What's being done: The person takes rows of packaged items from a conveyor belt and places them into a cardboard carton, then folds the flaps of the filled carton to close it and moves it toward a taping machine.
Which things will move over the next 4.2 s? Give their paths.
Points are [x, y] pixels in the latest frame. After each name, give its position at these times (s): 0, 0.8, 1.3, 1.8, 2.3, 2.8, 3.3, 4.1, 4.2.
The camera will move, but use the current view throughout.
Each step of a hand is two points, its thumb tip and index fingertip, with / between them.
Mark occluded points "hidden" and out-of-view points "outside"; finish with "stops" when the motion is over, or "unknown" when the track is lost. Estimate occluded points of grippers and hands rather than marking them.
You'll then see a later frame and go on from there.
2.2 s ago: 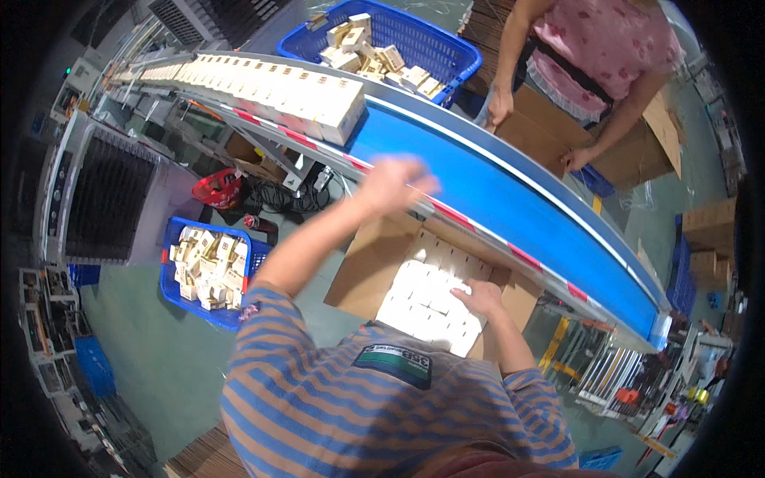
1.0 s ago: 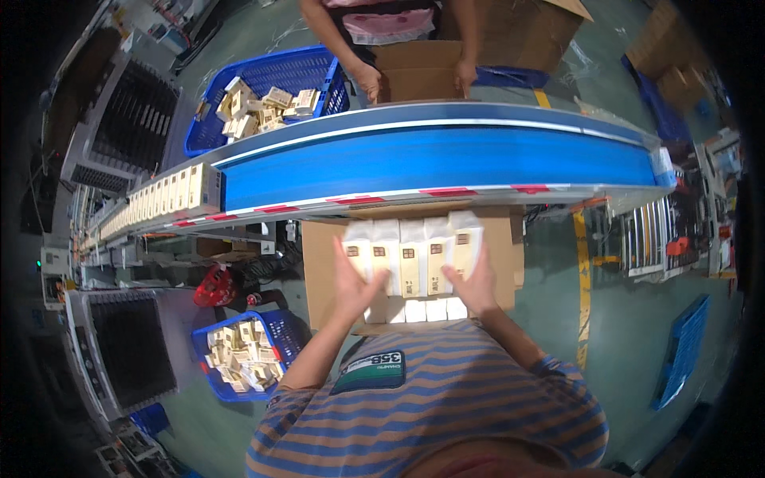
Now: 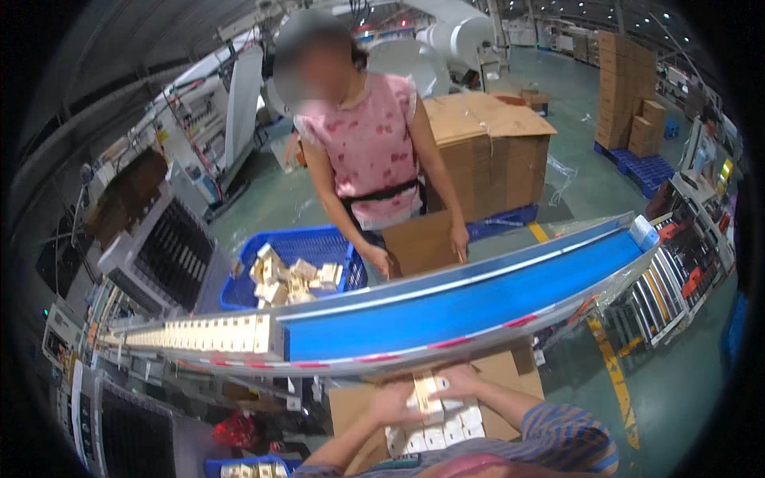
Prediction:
brown cardboard carton: [433, 412] [433, 412] [427, 425] [422, 424] [424, 424] [446, 406] [487, 406] [653, 362] [656, 354]
left hand: [426, 415]/[415, 380] [428, 409]/[417, 387] [432, 465]/[425, 461] [443, 425]/[430, 397] [364, 414]/[356, 415] [409, 403]/[392, 386] [422, 392]/[436, 398] [624, 340]/[625, 354] [628, 336]/[630, 350]
right hand: [430, 392]/[436, 370] [443, 403]/[441, 383] [450, 430]/[452, 404] [456, 421]/[469, 392] [456, 403]/[468, 396] [478, 389]/[501, 380] [541, 375]/[540, 381] [696, 340]/[690, 350] [699, 333]/[694, 344]

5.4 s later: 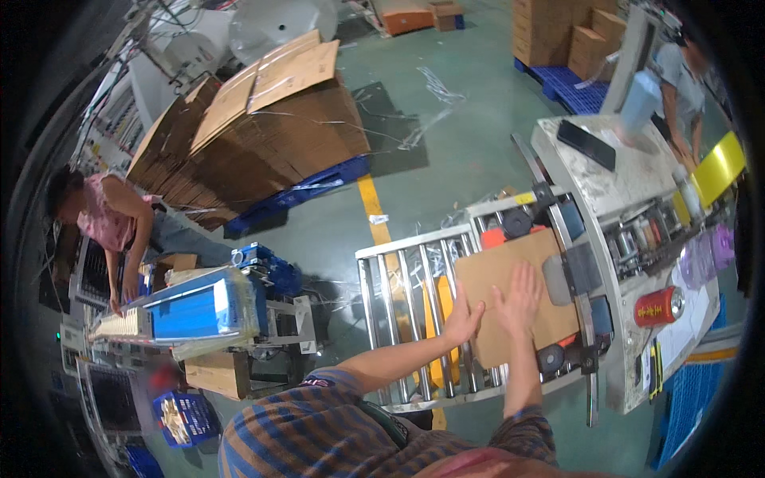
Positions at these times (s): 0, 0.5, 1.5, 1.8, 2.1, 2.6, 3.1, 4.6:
brown cardboard carton: [516, 299] [544, 290] hidden hidden hidden hidden hidden hidden
brown cardboard carton: hidden outside outside outside outside [94, 414] [121, 381] [119, 374]
left hand: [480, 302]/[459, 280] [368, 376]/[364, 372] outside outside outside [109, 400]/[111, 401] [130, 360]/[123, 353] [167, 373]/[166, 369]
right hand: [497, 289]/[522, 265] [420, 370]/[442, 357] [285, 408]/[290, 401] [233, 416]/[239, 412] [207, 424]/[215, 422] [130, 403]/[129, 395] [154, 352]/[156, 344] [146, 406]/[154, 388]

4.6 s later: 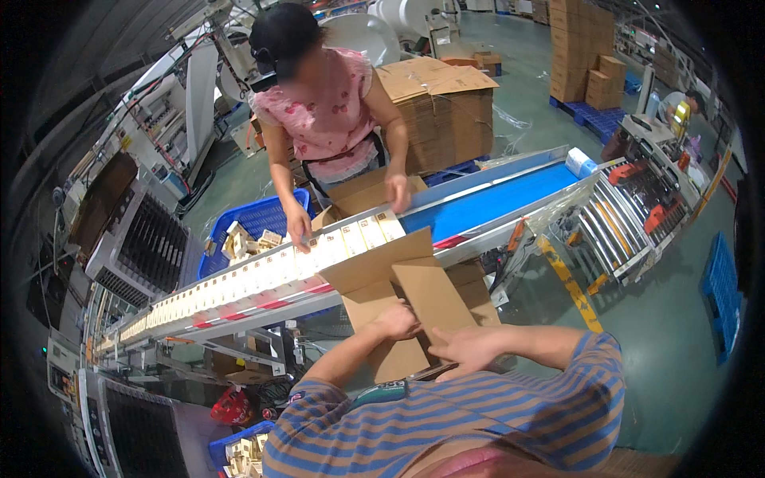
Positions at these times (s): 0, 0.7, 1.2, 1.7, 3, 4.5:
brown cardboard carton: [404, 308] [400, 316] [478, 310] [404, 313] [409, 323] [412, 330]
left hand: [422, 326]/[413, 323] [388, 330]/[384, 306] [421, 334]/[417, 337] [434, 381]/[434, 371] [357, 360]/[335, 350] [382, 360]/[356, 348]
right hand: [440, 378]/[434, 344] [386, 328]/[382, 312] [538, 271]/[529, 271] [458, 345]/[453, 342] [481, 304]/[487, 298] [457, 317]/[457, 301]

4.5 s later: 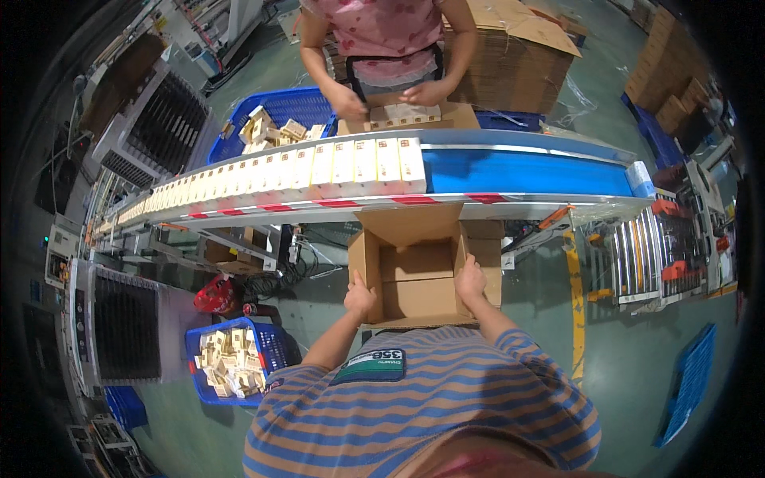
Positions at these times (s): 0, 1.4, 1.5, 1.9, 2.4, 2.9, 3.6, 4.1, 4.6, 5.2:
brown cardboard carton: [414, 269] [412, 267] [414, 269] [416, 270] [414, 267] [407, 275] [411, 277] [407, 289] stops
batch of cream tissue packs: hidden hidden hidden hidden hidden [310, 166] [310, 166] [327, 153] [290, 130] [319, 152]
left hand: [373, 289]/[351, 269] [373, 288]/[352, 270] [373, 288]/[352, 271] [374, 288]/[354, 271] [374, 288]/[351, 275] [370, 301]/[346, 293] [348, 256]/[330, 241] [326, 161]/[313, 155] [285, 138]/[276, 132] [268, 151]/[286, 154]
right hand: [462, 272]/[469, 256] [460, 271]/[468, 256] [461, 271]/[468, 257] [463, 271]/[470, 256] [459, 270]/[469, 255] [453, 268]/[463, 253] [462, 271]/[471, 255] [374, 171]/[392, 140] [378, 116]/[371, 119] [379, 148]/[383, 148]

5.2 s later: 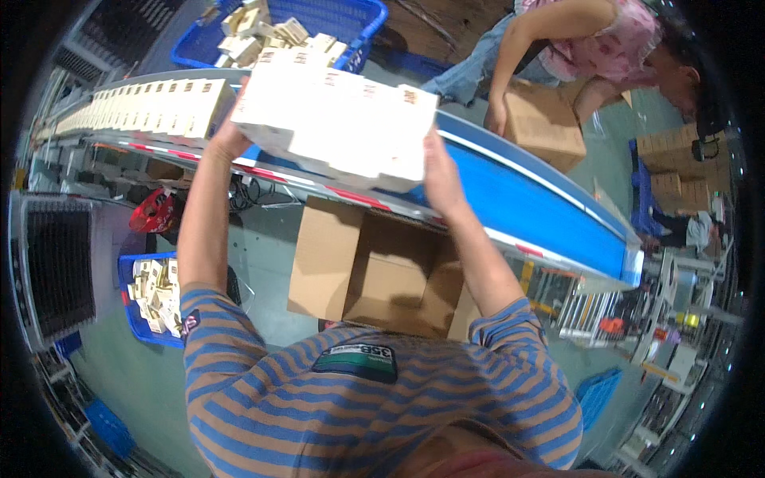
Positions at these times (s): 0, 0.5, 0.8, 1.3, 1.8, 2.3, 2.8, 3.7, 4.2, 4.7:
batch of cream tissue packs: [337, 119] [460, 242] [398, 308] [389, 296] [376, 285] stops
row of cream tissue packs: hidden hidden [268, 159] [268, 159] [244, 125] [425, 165] [456, 287] [383, 260] [377, 237] [382, 232]
batch of cream tissue packs: hidden hidden hidden hidden hidden hidden hidden [209, 125] [209, 125] [234, 120]
left hand: [243, 76]/[269, 79] [344, 185]/[344, 155] [338, 275]/[331, 283] [388, 280]/[381, 257] [213, 94]/[181, 87] [375, 152]/[355, 118] [380, 264]/[370, 219] [383, 266]/[384, 230] [364, 270]/[363, 245] [214, 111]/[188, 102]
right hand: [428, 138]/[422, 125] [542, 240]/[521, 221] [452, 287]/[451, 292] [404, 280]/[411, 267] [415, 199]/[423, 177] [449, 176]/[477, 157] [488, 293]/[530, 249] [389, 251]/[398, 231] [369, 277]/[382, 247] [372, 190]/[378, 164]

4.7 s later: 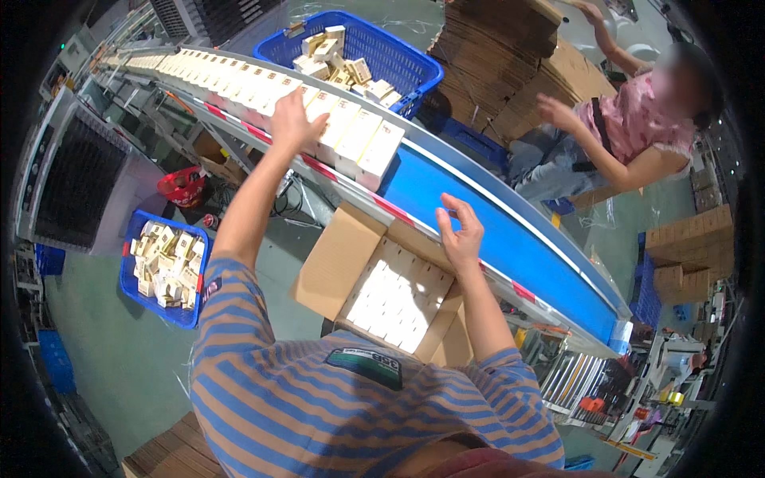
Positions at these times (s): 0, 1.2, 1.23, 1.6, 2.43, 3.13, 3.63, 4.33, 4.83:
batch of cream tissue packs: [347, 134] [303, 104] [306, 103] [413, 159] [418, 318] [398, 327] stops
row of cream tissue packs: hidden hidden hidden [278, 99] [278, 99] [278, 99] [345, 142] [448, 288] [432, 289]
left hand: [328, 121]/[309, 104] [260, 55]/[256, 68] [260, 55]/[257, 70] [364, 104]/[370, 112] [384, 274]/[382, 281] [398, 212]/[388, 203] [325, 110]/[304, 111] [412, 290]/[390, 241] [416, 292]/[413, 258]
right hand: [435, 217]/[442, 201] [357, 120]/[373, 116] [361, 122]/[376, 118] [491, 185]/[463, 173] [466, 333]/[458, 333] [441, 294]/[444, 279] [459, 233]/[467, 218] [458, 317]/[499, 305] [430, 302]/[446, 276]

